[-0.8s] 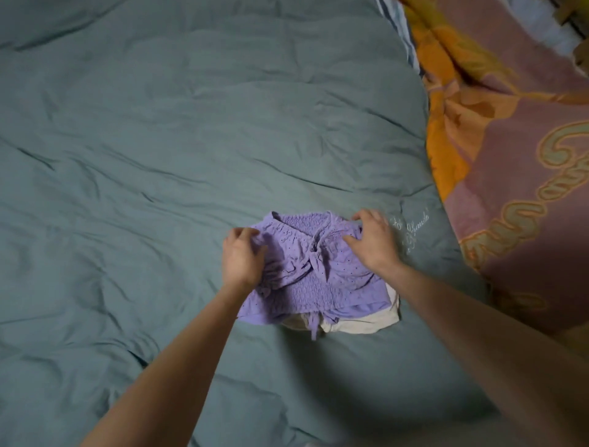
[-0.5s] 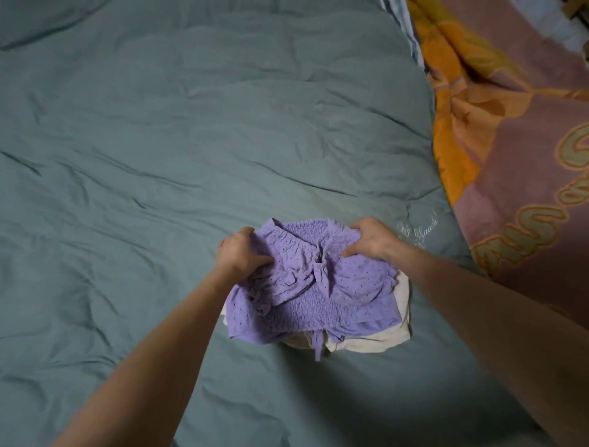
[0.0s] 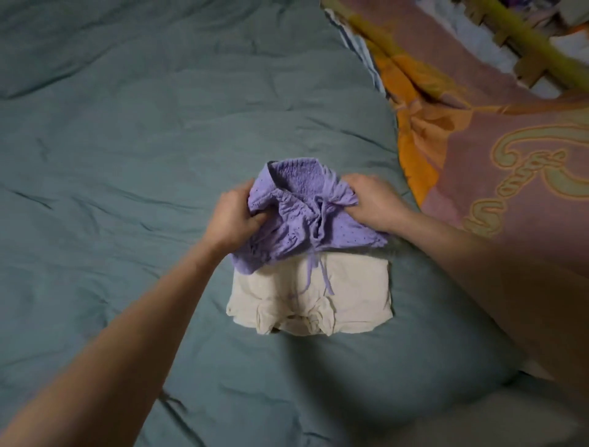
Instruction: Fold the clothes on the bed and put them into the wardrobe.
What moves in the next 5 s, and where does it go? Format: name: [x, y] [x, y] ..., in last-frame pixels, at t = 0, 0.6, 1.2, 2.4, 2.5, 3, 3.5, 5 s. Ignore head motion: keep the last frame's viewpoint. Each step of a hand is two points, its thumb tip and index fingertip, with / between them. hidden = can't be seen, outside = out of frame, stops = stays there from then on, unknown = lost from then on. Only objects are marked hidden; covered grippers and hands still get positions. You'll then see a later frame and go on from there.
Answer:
purple ruched top: [304, 217] [309, 296] [310, 303] hidden hidden hidden hidden hidden
left hand: [273, 207]/[262, 197] [260, 329]/[272, 309] [271, 291]/[259, 291] unknown
right hand: [343, 203]/[340, 191] [354, 339]/[353, 318] [335, 295]/[360, 284] unknown

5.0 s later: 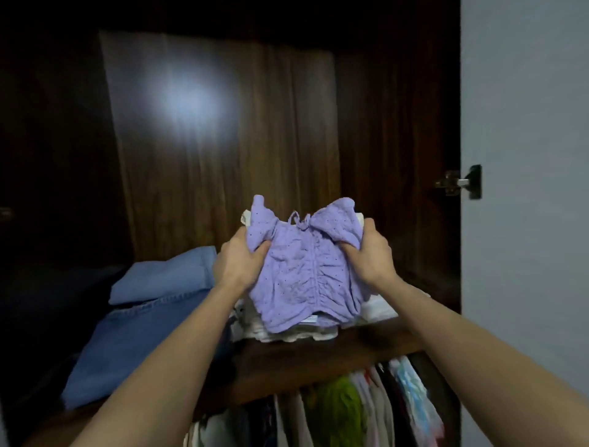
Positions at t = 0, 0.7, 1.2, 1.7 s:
purple ruched top: [306, 269] [295, 260] [292, 267] [293, 267]
folded cream shorts: [305, 267] [295, 265] stops
left hand: [268, 237]/[257, 239] [262, 245]/[243, 253] [280, 258]/[264, 254] [282, 257]/[267, 255]
right hand: [339, 237]/[355, 233] [321, 239]/[327, 240] [309, 254]/[314, 251] [313, 255]/[317, 256]

